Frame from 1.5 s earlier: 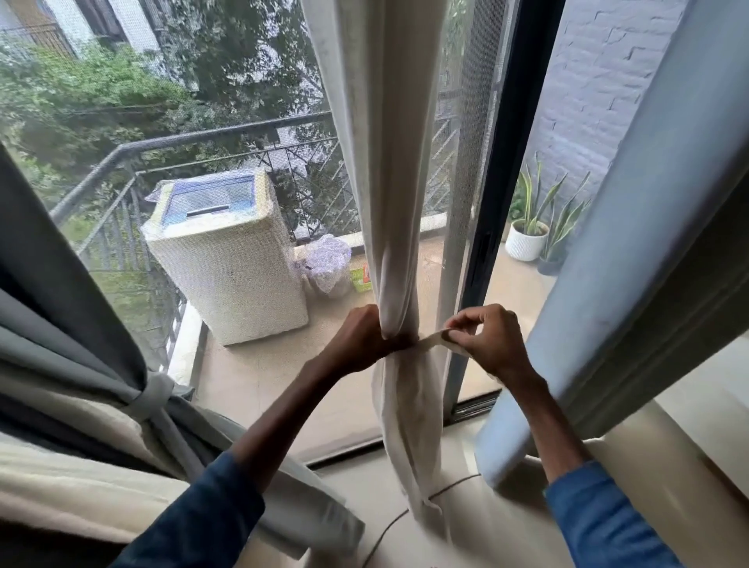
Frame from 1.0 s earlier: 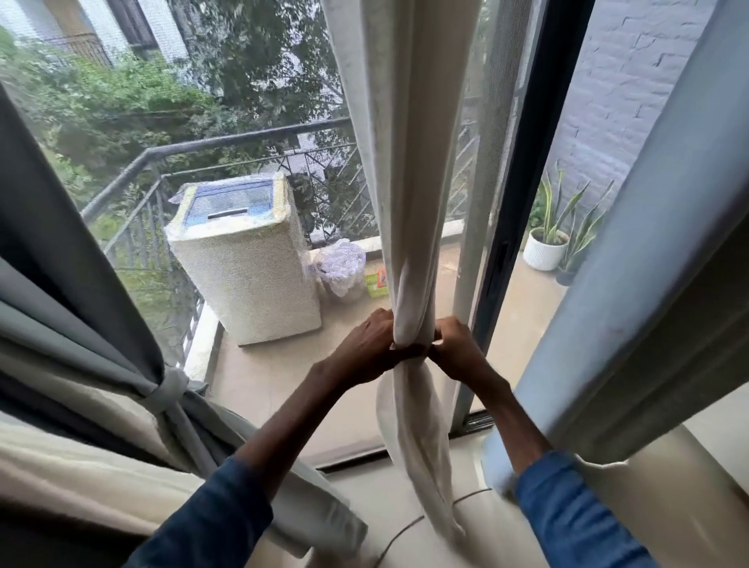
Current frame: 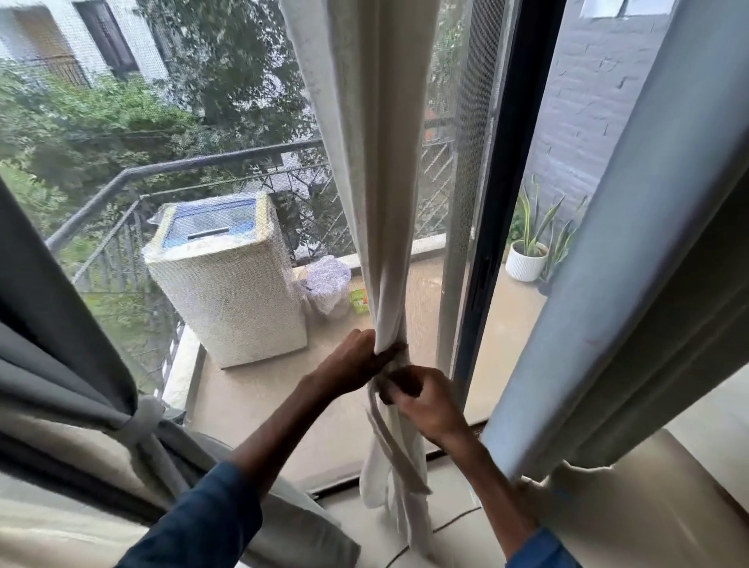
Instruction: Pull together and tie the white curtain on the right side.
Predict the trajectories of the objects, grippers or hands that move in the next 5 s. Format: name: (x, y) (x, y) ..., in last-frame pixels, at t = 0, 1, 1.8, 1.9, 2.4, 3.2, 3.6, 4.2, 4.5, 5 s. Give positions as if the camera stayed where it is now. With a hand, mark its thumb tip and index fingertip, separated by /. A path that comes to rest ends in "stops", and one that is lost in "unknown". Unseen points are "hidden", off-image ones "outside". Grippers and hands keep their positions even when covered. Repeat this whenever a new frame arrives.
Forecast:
white sheer curtain: (387, 287) (379, 284) (392, 302) (396, 303) (407, 305) (380, 291) (381, 292) (383, 297) (384, 294) (383, 287)
white fabric tieback: (386, 433) (389, 369) (420, 378) (414, 392) (419, 387) (397, 373) (420, 366) (408, 360) (407, 361) (402, 366)
left hand: (403, 343)/(382, 355) (395, 336)/(385, 344) (419, 383)/(412, 366) (421, 382)/(416, 365) (425, 372)/(388, 374) (397, 338)/(381, 363) (394, 340)/(391, 369) (403, 351)/(392, 365) (392, 348)/(387, 372) (388, 339)/(391, 362)
right hand: (378, 382)/(383, 389) (389, 372)/(399, 388) (416, 371)/(414, 371) (407, 372)/(417, 361) (419, 367)/(425, 379) (398, 380)/(395, 374) (434, 355)/(429, 356) (420, 357)/(414, 347) (414, 362)/(411, 350) (402, 364)/(397, 360)

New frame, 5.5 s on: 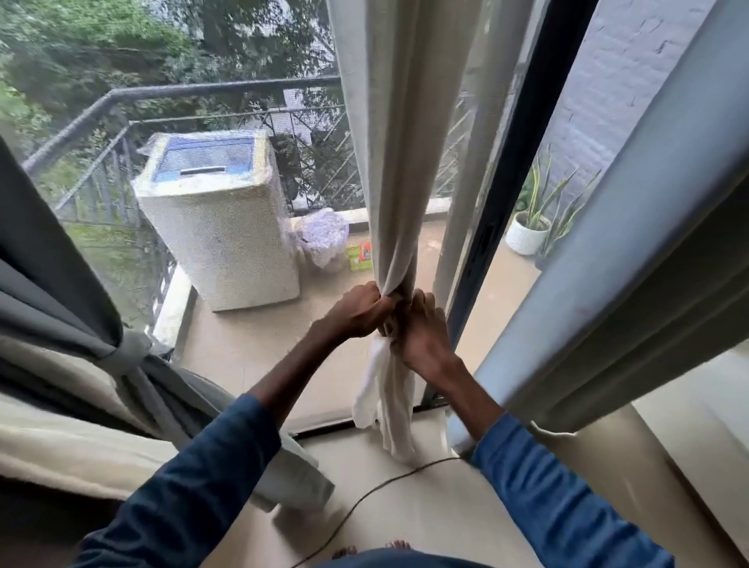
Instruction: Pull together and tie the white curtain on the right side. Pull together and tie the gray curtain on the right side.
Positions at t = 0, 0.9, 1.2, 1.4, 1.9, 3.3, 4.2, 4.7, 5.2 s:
white sheer curtain: (394, 240) (389, 250) (388, 234) (405, 212) hidden hidden hidden hidden hidden
white fabric tieback: (391, 319) (394, 321) (399, 299) (412, 292) (404, 314) hidden hidden hidden hidden
left hand: (397, 296)/(384, 315) (404, 297)/(385, 324) (404, 282)/(386, 305) (414, 269)/(393, 285) (669, 108)/(667, 108) unknown
right hand: (396, 333)/(396, 302) (405, 336)/(400, 318) (407, 313)/(395, 293) (431, 289)/(425, 269) (655, 123)/(654, 123) unknown

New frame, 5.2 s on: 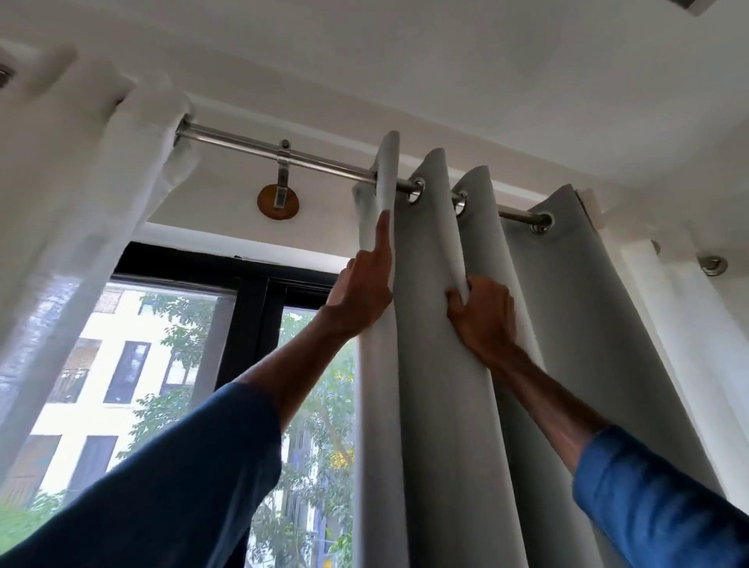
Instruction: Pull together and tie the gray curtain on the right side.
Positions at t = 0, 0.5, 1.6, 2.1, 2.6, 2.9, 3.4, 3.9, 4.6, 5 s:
gray eyelet curtain: (456, 410) (401, 413) (445, 460) (467, 455) (453, 453) (421, 475) (431, 498) (451, 550) (481, 513) (464, 492)
left hand: (380, 276)/(385, 212) (271, 259)/(294, 244) (368, 325)/(354, 304) (361, 325)/(360, 341) (361, 315)/(350, 331) (355, 334)/(345, 336) (384, 342)/(369, 342) (382, 428)/(394, 415) (388, 411)/(371, 419) (382, 408)/(363, 425)
right hand: (453, 285)/(462, 300) (434, 284)/(441, 280) (363, 355)/(382, 372) (483, 359)/(534, 338) (446, 349)/(444, 344) (373, 339)/(372, 334) (409, 365)/(406, 378) (412, 416)/(421, 435) (526, 412)/(589, 384) (546, 431)/(546, 436)

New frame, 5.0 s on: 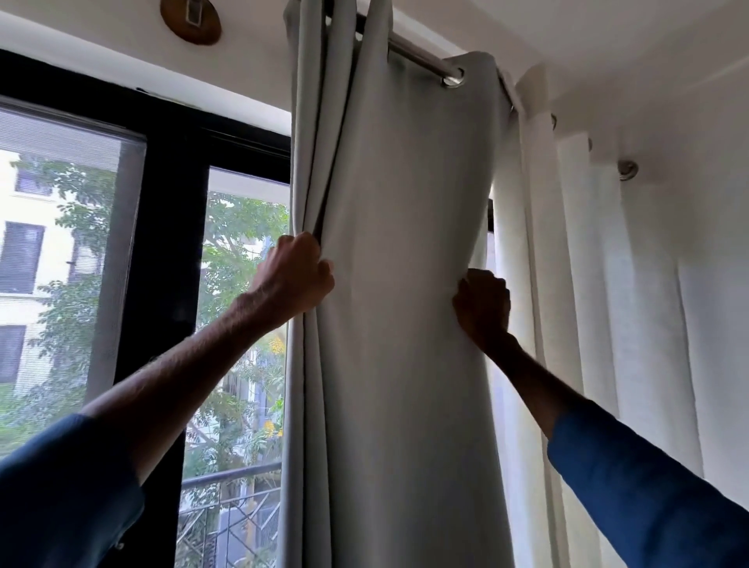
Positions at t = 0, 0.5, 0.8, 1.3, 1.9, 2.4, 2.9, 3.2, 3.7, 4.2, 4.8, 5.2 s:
gray eyelet curtain: (392, 334) (326, 329) (326, 339) (353, 356) (355, 371) (363, 364) (362, 367) (359, 363) (356, 370) (359, 388) (384, 550) outside
left hand: (323, 263)/(304, 274) (320, 260)/(296, 272) (326, 261)/(302, 285) (355, 276)/(331, 292) (346, 297)/(328, 285) (335, 299)/(321, 300) (363, 330)/(371, 308) (380, 338)/(312, 261) (369, 348)/(352, 346) (357, 364)/(358, 364) outside outside
right hand: (467, 290)/(466, 294) (328, 276)/(326, 269) (342, 284)/(336, 288) (371, 319)/(365, 322) (355, 343)/(344, 333) (408, 323)/(417, 327) (370, 381)/(362, 353) (366, 396)/(353, 385) (376, 351)/(391, 333) (375, 353)/(354, 361) outside outside

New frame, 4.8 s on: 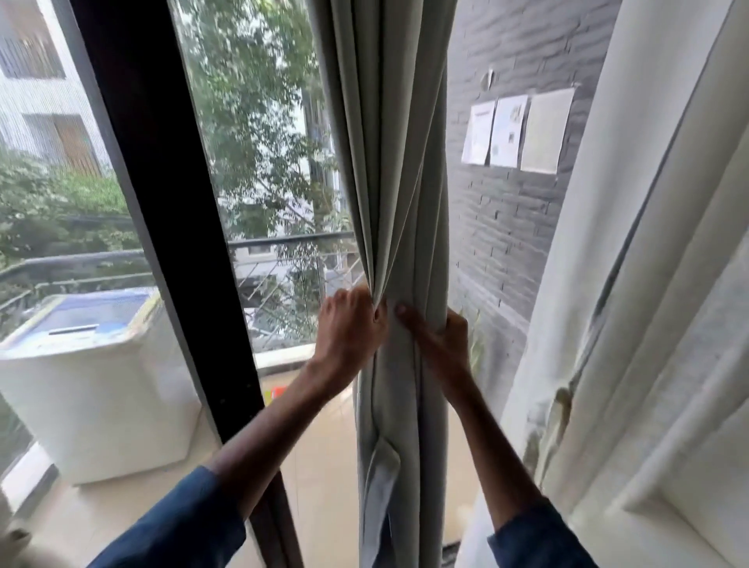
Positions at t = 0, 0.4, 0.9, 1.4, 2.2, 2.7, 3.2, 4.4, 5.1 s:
gray eyelet curtain: (401, 269) (411, 305) (402, 321) (398, 321) (377, 327) (382, 337) (394, 356) (384, 342) (377, 345)
gray fabric tieback: (379, 492) (379, 492) (379, 492) (379, 492) (407, 490) (439, 444) (413, 443) (363, 490) (407, 456)
left hand: (386, 295)/(362, 313) (390, 341)/(371, 354) (405, 368)/(396, 390) (398, 371)/(390, 362) (379, 382)/(355, 350) (384, 379)/(371, 381) (404, 423)/(390, 409) (394, 394)/(379, 399) (387, 401)/(373, 394)
right hand: (402, 310)/(408, 311) (417, 334)/(431, 360) (398, 400)/(413, 368) (432, 435)/(427, 415) (398, 466)/(415, 490) (450, 436)/(451, 435) (412, 420)/(412, 422) (371, 449)/(377, 458) (428, 460)/(424, 449)

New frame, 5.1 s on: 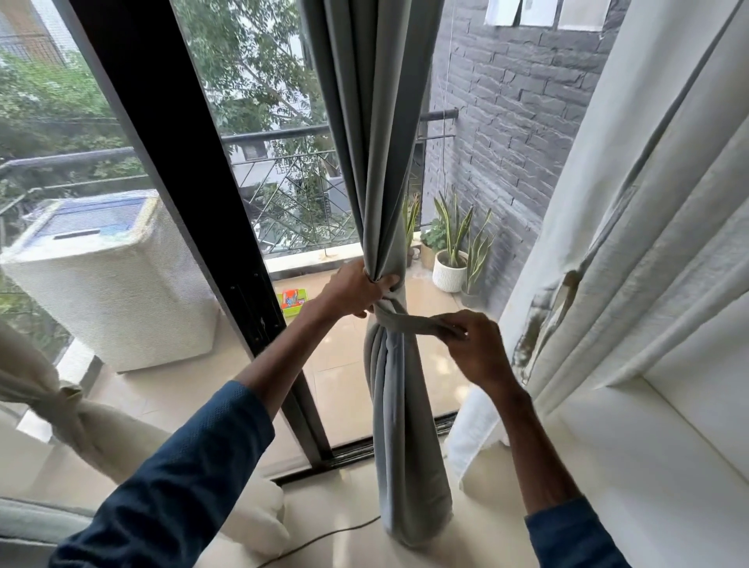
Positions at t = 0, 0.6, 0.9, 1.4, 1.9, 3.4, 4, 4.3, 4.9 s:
gray eyelet curtain: (385, 223) (396, 238) (400, 240) (393, 235) (392, 234) (402, 222) (396, 216) (407, 219) (392, 214)
gray fabric tieback: (415, 324) (431, 344) (428, 349) (439, 337) (423, 336) (402, 335) (385, 331) (394, 338) (388, 323)
left hand: (396, 278)/(381, 274) (413, 308)/(404, 291) (415, 313)/(407, 297) (409, 304)/(404, 301) (399, 293)/(398, 300) (403, 291)/(405, 293) (384, 286)/(383, 294) (394, 295)/(399, 293) (382, 277)/(378, 283)
right hand: (434, 332)/(431, 322) (474, 338)/(466, 329) (468, 330)/(464, 324) (456, 298)/(475, 291) (442, 306)/(431, 285) (417, 291)/(407, 290) (403, 311)/(393, 306) (410, 318)/(419, 319) (396, 339)/(390, 329)

